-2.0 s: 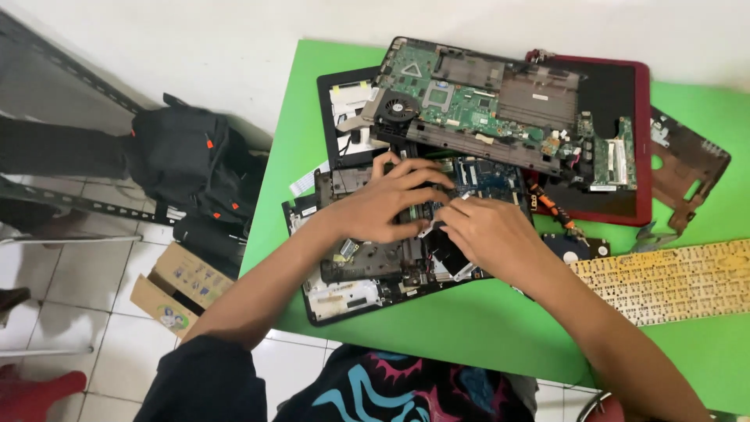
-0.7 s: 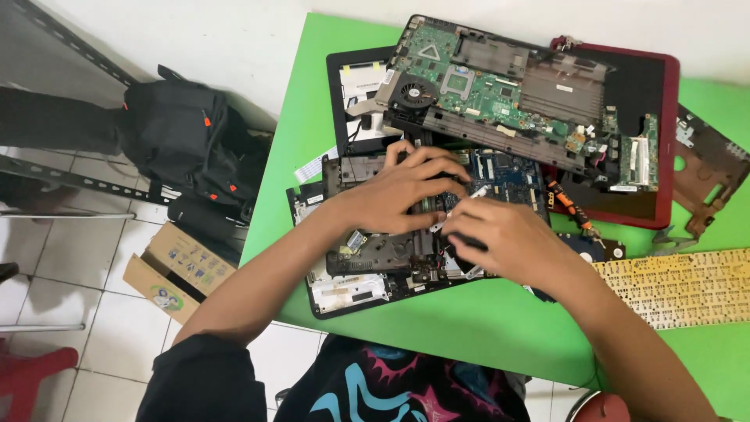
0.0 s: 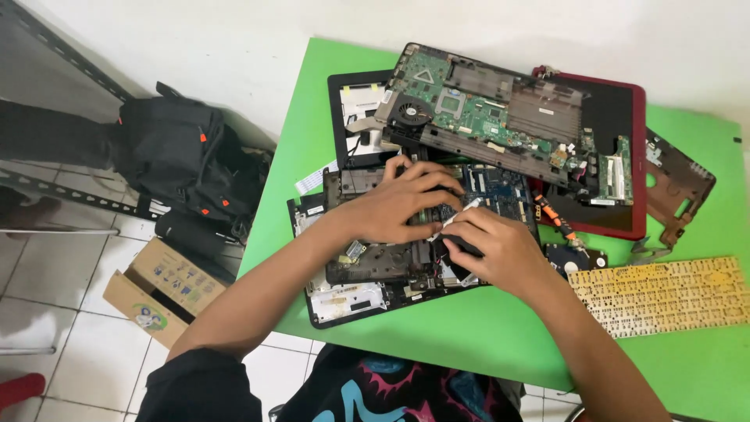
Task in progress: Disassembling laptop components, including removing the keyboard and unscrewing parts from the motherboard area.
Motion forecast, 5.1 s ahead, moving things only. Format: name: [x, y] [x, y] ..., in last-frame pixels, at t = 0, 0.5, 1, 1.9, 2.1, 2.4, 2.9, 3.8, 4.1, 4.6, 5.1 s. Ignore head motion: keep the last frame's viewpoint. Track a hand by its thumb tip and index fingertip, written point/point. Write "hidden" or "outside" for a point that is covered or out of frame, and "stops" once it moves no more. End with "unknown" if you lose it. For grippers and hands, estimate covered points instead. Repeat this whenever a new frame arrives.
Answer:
left hand: [446, 226]/[453, 212] [444, 226]/[457, 214] [442, 224]/[458, 216] [449, 231]/[467, 213] [446, 230]/[468, 214] [445, 232]/[462, 214] [444, 230]/[469, 210] [443, 233]/[464, 209] [443, 233]/[462, 210] [445, 233]/[465, 220] [443, 245]/[464, 215]
right hand: [447, 240]/[448, 234] [451, 237]/[449, 231] [450, 253]/[445, 250] [459, 232]/[457, 220] [440, 268]/[434, 263] [454, 242]/[442, 232] [442, 264]/[439, 257] [462, 237]/[452, 228] [467, 225]/[464, 221] [447, 263]/[438, 254] [452, 243]/[447, 234]

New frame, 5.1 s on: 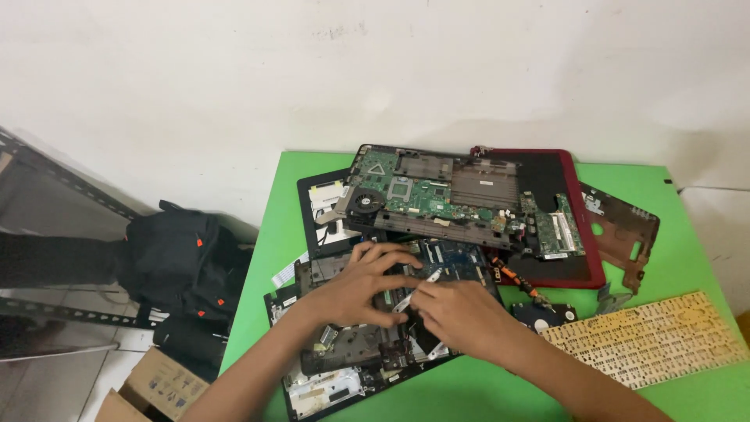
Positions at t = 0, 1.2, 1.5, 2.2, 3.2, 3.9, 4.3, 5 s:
left hand: [407, 319]/[425, 287] [411, 329]/[433, 261] [412, 330]/[430, 260] [415, 335]/[426, 267] stops
right hand: [422, 315]/[417, 307] [423, 335]/[423, 330] [425, 329]/[419, 315] [433, 312]/[425, 301] [429, 308]/[426, 298] [429, 301]/[428, 293] [428, 305]/[428, 297] [426, 323]/[421, 314]

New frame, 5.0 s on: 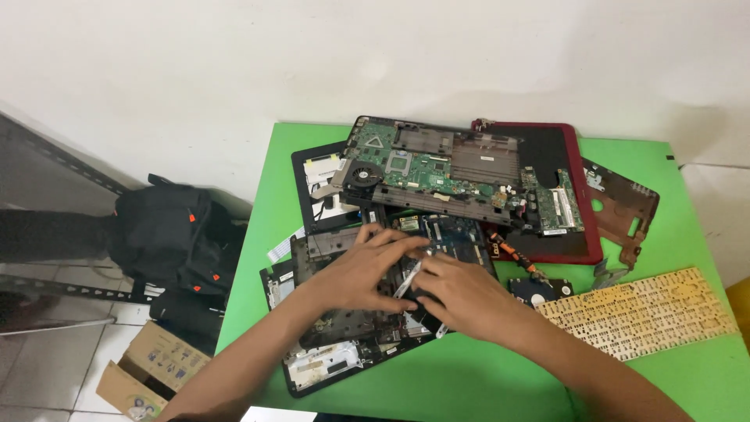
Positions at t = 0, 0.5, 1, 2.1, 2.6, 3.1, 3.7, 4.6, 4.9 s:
right hand: [424, 299]/[419, 291] [424, 302]/[421, 293] [431, 282]/[433, 277] [429, 283]/[428, 274] [429, 284]/[425, 269] [431, 276]/[432, 269] [428, 279]/[423, 274] [422, 289]/[425, 281] [419, 310]/[421, 300]

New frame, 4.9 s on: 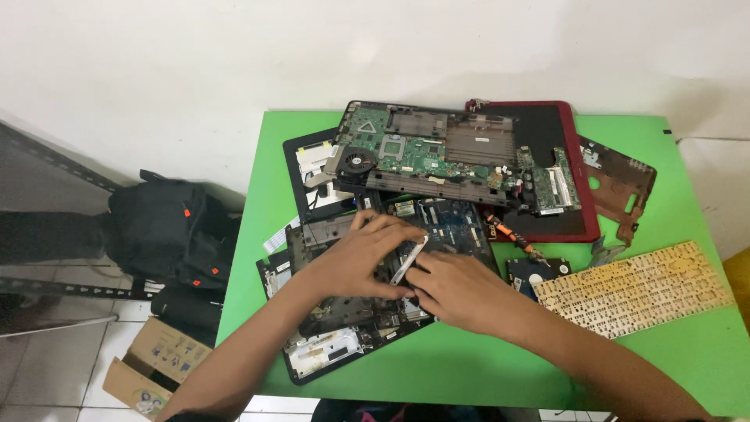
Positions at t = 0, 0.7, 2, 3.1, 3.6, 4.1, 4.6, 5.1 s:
black drive caddy with silver rails: [427, 281] [427, 282] [426, 273] [425, 269] [431, 267] [431, 270] [430, 269] [440, 263]
left hand: [413, 300]/[421, 236] [415, 295]/[419, 258] [412, 266]/[412, 256] [405, 246]/[427, 237] [430, 300]/[432, 246] [421, 262]/[429, 233] [434, 291]/[431, 249] [436, 274]/[440, 242]
right hand: [417, 294]/[418, 284] [439, 267]/[443, 261] [443, 286]/[439, 283] [445, 255]/[438, 243] [549, 285]/[544, 272] [530, 279]/[550, 271] [524, 260]/[539, 268] [585, 260]/[580, 281]

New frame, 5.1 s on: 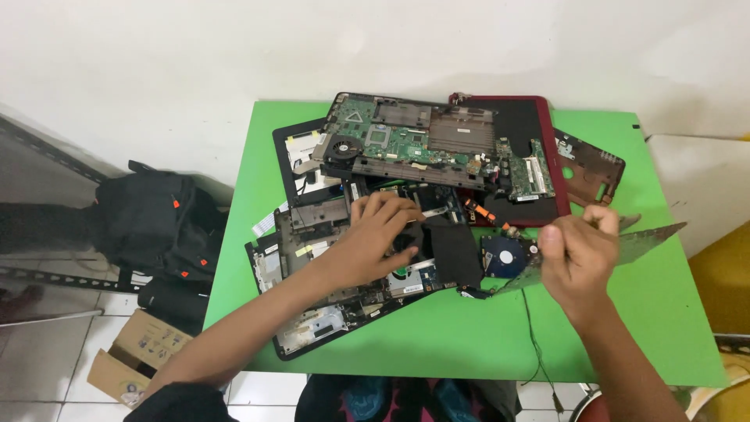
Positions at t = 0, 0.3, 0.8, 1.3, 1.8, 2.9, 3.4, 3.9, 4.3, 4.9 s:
black drive caddy with silver rails: [422, 239] [425, 239] [428, 223] [430, 208] stops
black laptop keyboard with yellow back: [592, 256] [598, 287] [435, 242] [398, 203] [436, 196] [443, 251] [450, 247] [453, 249] [452, 250] [431, 238]
orange and black screwdriver: [487, 216] [487, 216] [487, 216] [487, 216] [487, 216] [487, 216] [487, 216] [489, 212] [529, 202] [523, 191]
small green notched circuit board: [526, 173] [526, 173] [526, 173] [526, 173] [526, 173] [526, 173] [521, 159] [521, 162] [524, 166] [510, 166]
left hand: [418, 249]/[422, 219] [411, 228]/[417, 206] [418, 242]/[411, 179] [382, 198]/[371, 189] [376, 187]/[346, 147] [407, 286]/[413, 229] [414, 285]/[419, 223] [418, 285]/[417, 233] [417, 286]/[418, 218] [416, 259]/[410, 204]
right hand: [552, 231]/[550, 254] [646, 248]/[610, 274] [530, 143]/[492, 183] [532, 178]/[471, 195] [472, 187]/[468, 179] [510, 216]/[512, 204] [508, 205]/[514, 184] [490, 217]/[507, 209] [522, 221]/[525, 214] [520, 186]/[514, 167]

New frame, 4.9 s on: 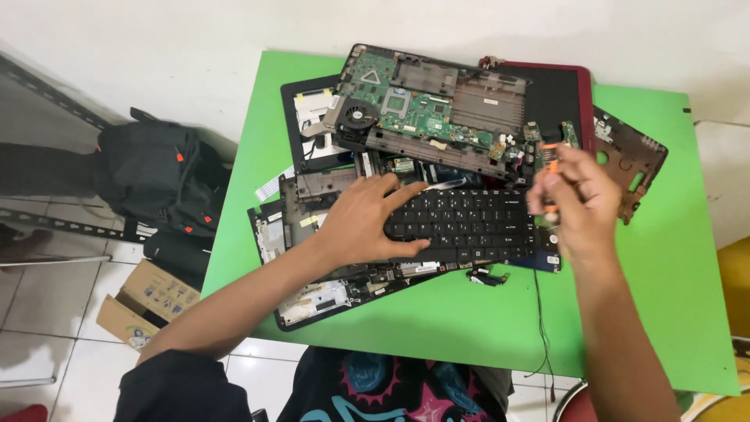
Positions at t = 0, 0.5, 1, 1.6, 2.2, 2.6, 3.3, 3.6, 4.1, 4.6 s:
orange and black screwdriver: [551, 178] [504, 197] [494, 199] [491, 214] [485, 215] [486, 218] [486, 227] stops
left hand: [426, 243]/[425, 184] [428, 247]/[430, 195] [428, 249]/[425, 195] [425, 248]/[424, 195] [428, 248]/[430, 204] [428, 247]/[433, 203] [427, 248]/[429, 209] stops
right hand: [548, 173]/[545, 151] [492, 196]/[520, 185] [480, 203]/[512, 185] [487, 220]/[482, 196] [482, 218]/[484, 216] [488, 223]/[482, 215] [484, 233]/[483, 229] [478, 235]/[476, 233] [479, 232]/[479, 231] [481, 231]/[478, 222]

